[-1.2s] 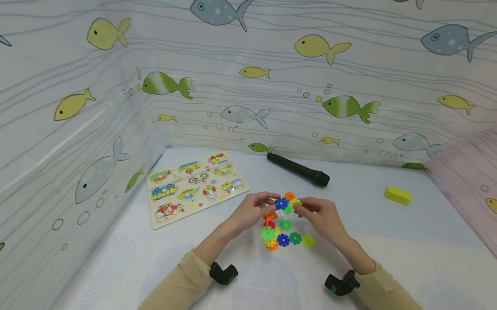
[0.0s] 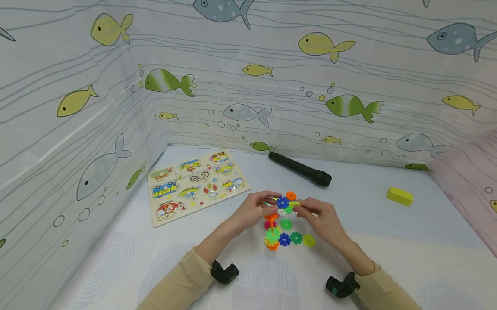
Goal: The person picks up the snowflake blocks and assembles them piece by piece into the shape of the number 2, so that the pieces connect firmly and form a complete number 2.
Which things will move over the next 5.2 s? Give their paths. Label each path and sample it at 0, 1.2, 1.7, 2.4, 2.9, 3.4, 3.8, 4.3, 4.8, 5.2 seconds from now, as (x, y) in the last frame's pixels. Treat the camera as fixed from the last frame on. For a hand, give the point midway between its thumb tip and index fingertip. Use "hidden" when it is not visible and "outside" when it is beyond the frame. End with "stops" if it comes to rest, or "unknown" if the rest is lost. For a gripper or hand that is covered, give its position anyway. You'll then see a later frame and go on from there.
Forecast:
yellow snowflake block: (294, 204) (292, 207) (290, 208) (290, 211) (290, 210) (291, 207) (287, 204) (282, 196) stops
left hand: (275, 203) (278, 203) (276, 203) (275, 206) (277, 207) (280, 206) (277, 203) (271, 193) stops
right hand: (290, 209) (288, 213) (285, 217) (285, 221) (285, 220) (288, 215) (288, 212) (289, 233) (291, 240) (290, 236)

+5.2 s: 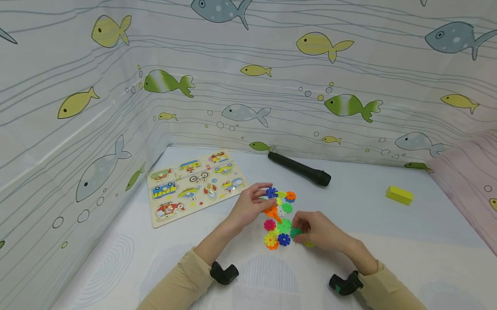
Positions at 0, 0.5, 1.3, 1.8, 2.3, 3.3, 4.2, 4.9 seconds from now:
multicolored snowflake block assembly: (273, 210) (274, 212) (274, 214) (276, 216) (275, 215) (276, 218) (274, 222) (270, 218)
dark green snowflake block: (296, 233) (296, 210) (296, 203) (296, 203) (295, 203) (295, 205) (289, 208) (283, 203)
left hand: (270, 193) (271, 196) (273, 198) (275, 199) (274, 197) (277, 201) (279, 204) (274, 199)
right hand: (289, 236) (288, 212) (290, 205) (289, 205) (290, 204) (291, 204) (287, 207) (297, 212)

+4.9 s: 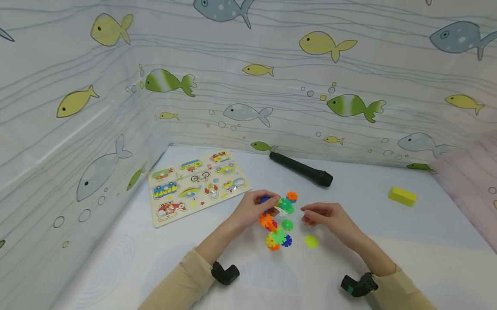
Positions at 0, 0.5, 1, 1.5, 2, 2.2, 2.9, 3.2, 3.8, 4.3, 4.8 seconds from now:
yellow snowflake block: (311, 241) (311, 241) (310, 241) (310, 237) (301, 201) (300, 203) (297, 206) stops
right hand: (299, 213) (304, 233) (303, 243) (304, 240) (298, 205) (295, 208) (291, 213) (290, 214) (289, 213) (282, 228) (285, 231)

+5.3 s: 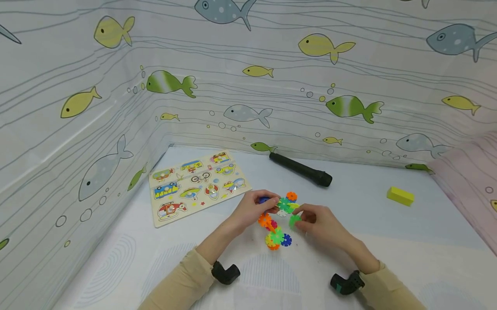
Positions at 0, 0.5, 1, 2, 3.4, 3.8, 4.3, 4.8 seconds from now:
multicolored snowflake block assembly: (270, 217) (269, 215) (269, 215) (269, 215) (267, 207) stops
dark green snowflake block: (284, 204) (283, 202) (282, 202) (282, 203) (277, 195) stops
yellow snowflake block: (294, 207) (293, 204) (292, 204) (291, 204) (286, 196) stops
light green snowflake block: (294, 220) (304, 207) (302, 207) (297, 206) (294, 199) stops
green snowflake block: (289, 209) (289, 209) (289, 209) (289, 209) (289, 209) (290, 212) (301, 209) (307, 205)
left hand: (275, 200) (274, 198) (273, 198) (273, 199) (268, 192) stops
right hand: (290, 222) (300, 203) (300, 203) (295, 206) (288, 210) (287, 214) (296, 207) (304, 206)

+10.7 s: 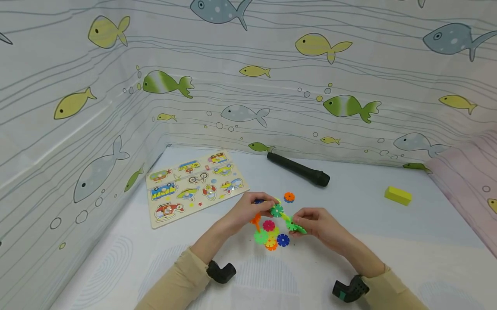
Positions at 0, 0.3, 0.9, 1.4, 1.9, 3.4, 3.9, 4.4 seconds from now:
multicolored snowflake block assembly: (272, 215) (271, 215) (284, 189) (296, 187) (292, 190) (280, 182) (283, 183) (286, 184)
yellow snowflake block: hidden hidden (290, 185) (306, 185) (301, 189) (288, 179) (291, 179) (294, 182)
dark green snowflake block: (277, 211) (277, 211) (291, 194) (302, 193) (298, 196) (286, 186) (289, 187) (292, 190)
yellow snowflake block: (285, 218) (285, 219) (292, 202) (298, 201) (293, 203) (282, 194) (285, 195) (288, 198)
light green snowflake block: (291, 226) (290, 227) (291, 211) (292, 208) (288, 210) (278, 201) (281, 203) (284, 206)
green snowflake block: (300, 230) (299, 233) (293, 221) (289, 217) (286, 217) hidden hidden hidden
orange snowflake block: (289, 196) (289, 196) (289, 196) (289, 196) (289, 196) (288, 218) (275, 223) (275, 224)
left hand: (271, 204) (272, 202) (264, 189) (270, 200) (284, 215) (276, 204) (278, 205) (281, 208)
right hand: (288, 222) (286, 224) (289, 215) (291, 212) (287, 215) (279, 226) (267, 230) (267, 228)

